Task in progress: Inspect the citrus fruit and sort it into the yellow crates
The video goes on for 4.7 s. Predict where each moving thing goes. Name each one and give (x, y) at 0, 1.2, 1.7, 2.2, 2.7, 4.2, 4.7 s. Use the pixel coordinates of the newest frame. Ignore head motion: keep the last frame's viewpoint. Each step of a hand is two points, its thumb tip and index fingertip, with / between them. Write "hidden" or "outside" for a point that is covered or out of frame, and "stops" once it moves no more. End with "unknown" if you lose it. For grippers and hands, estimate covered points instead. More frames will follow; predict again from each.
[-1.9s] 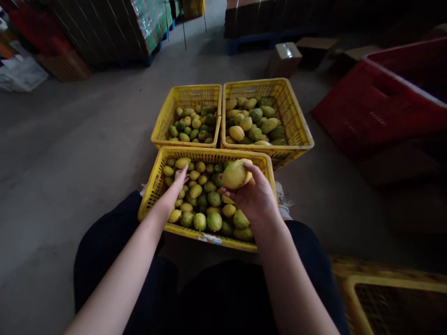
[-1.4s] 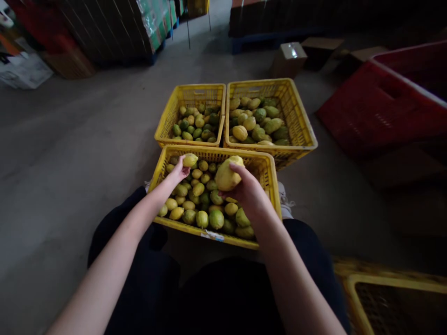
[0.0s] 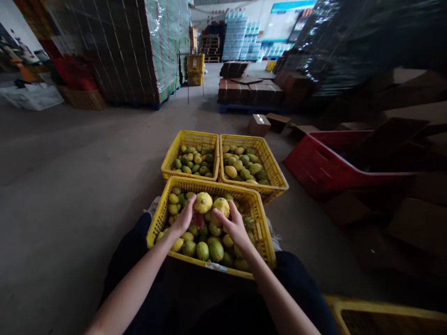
smooth yellow citrus fruit: (221, 209) (221, 217) (220, 215) (219, 213) (219, 212) (225, 223) (223, 212)
bumpy yellow citrus fruit: (203, 202) (203, 211) (201, 210) (197, 210) (191, 208) (189, 217) (189, 204)
left hand: (195, 193)/(208, 209) (201, 200)/(198, 212) (199, 194)/(202, 210) (194, 194)/(199, 195) (193, 193)/(200, 195) (196, 201)/(204, 210) (189, 193)/(194, 192)

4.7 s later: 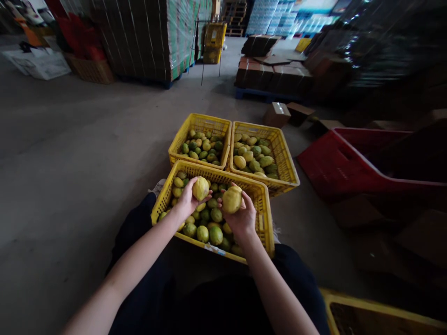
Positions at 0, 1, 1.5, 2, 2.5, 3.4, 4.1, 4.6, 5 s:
smooth yellow citrus fruit: (232, 200) (228, 203) (229, 202) (229, 202) (228, 205) (233, 193) (223, 205) (213, 194) (206, 188)
bumpy yellow citrus fruit: (200, 189) (200, 192) (200, 188) (204, 190) (207, 192) (213, 189) (206, 198) (206, 203) (204, 210)
left hand: (197, 178)/(203, 177) (194, 182)/(202, 184) (195, 178)/(201, 180) (201, 180)/(206, 183) (207, 181)/(204, 182) (218, 194)/(213, 177) (205, 182)/(213, 185) (206, 188)/(210, 190) (198, 177)/(211, 181)
right hand: (240, 191)/(233, 185) (232, 195)/(227, 195) (234, 194)/(230, 195) (234, 194)/(228, 195) (231, 195)/(227, 197) (230, 195)/(237, 184) (227, 190)/(222, 193) (202, 208)/(209, 190) (199, 219)/(209, 197)

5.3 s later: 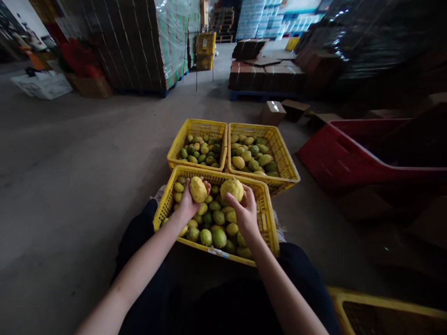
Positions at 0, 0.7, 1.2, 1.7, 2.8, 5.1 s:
smooth yellow citrus fruit: (198, 190) (206, 203) (198, 194) (200, 194) (204, 189) hidden
bumpy yellow citrus fruit: (232, 192) (223, 209) (221, 202) (227, 199) (225, 196) (239, 175)
left hand: (190, 179)/(200, 177) (205, 187)/(217, 190) (193, 184)/(200, 181) (194, 188)/(202, 187) (212, 193)/(202, 181) (193, 203)/(190, 195)
right hand: (223, 195)/(232, 187) (232, 191)/(221, 195) (229, 195)/(222, 192) (234, 195)/(224, 192) (228, 191)/(232, 188) (250, 174)/(236, 180)

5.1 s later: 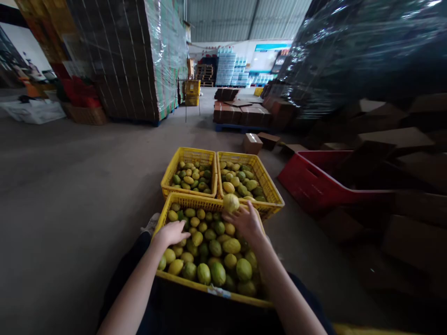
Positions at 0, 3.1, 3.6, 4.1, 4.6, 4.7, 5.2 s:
left hand: (188, 234)/(185, 224) (177, 256)/(174, 248) (183, 225)/(182, 223) (188, 216)/(188, 206) (188, 218)/(187, 210) (191, 220)/(188, 210) (181, 198)/(190, 202)
right hand: (241, 201)/(229, 208) (209, 314)/(205, 302) (286, 305)/(271, 302) (262, 303)/(258, 319) (267, 307)/(259, 307) (244, 280)/(239, 279) (233, 274)/(225, 271)

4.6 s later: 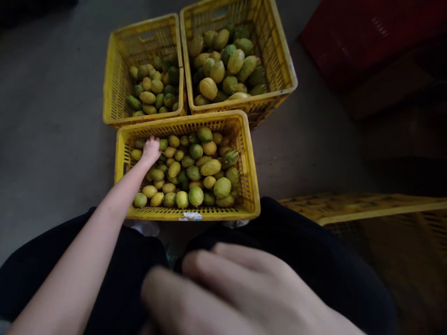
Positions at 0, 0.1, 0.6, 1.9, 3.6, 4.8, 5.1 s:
pale yellow citrus fruit: hidden hidden (94, 174) (65, 153) (102, 158) stops
yellow-green citrus fruit: hidden hidden hidden hidden (132, 153) (110, 152) (118, 145)
left hand: (161, 151)/(159, 141) (163, 153)/(157, 143) (74, 148)/(104, 147) (38, 136)/(50, 137) (80, 137)/(83, 127) (81, 141)/(86, 120) (82, 143)/(86, 121)
right hand: (182, 310)/(174, 301) (171, 252)/(167, 248) (193, 211)/(189, 205) (154, 177)/(155, 172) (128, 127)/(128, 129) (116, 123)/(105, 132) (120, 125)/(114, 121)

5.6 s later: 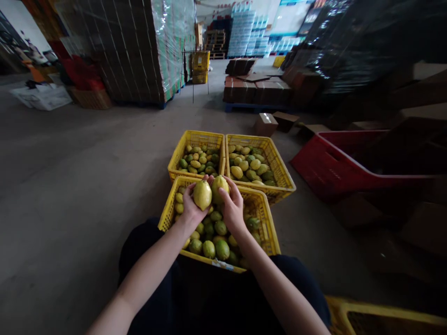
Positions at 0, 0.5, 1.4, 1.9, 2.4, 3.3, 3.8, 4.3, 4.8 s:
pale yellow citrus fruit: (203, 195) (205, 196) (263, 232) (293, 300) outside (207, 191) (201, 193) stops
yellow-green citrus fruit: (220, 189) (217, 188) (274, 185) (260, 186) (263, 189) (228, 194) (238, 197) (230, 198) (229, 190)
left hand: (198, 183)/(203, 175) (201, 184)/(206, 177) (266, 243)/(272, 239) unknown
right hand: (219, 187)/(222, 178) (217, 188)/(218, 177) (268, 181)/(269, 182) (253, 184)/(258, 180) (256, 187)/(261, 184) (220, 201)/(228, 184) (246, 187)/(232, 178) (239, 187)/(229, 182) (235, 185)/(232, 179)

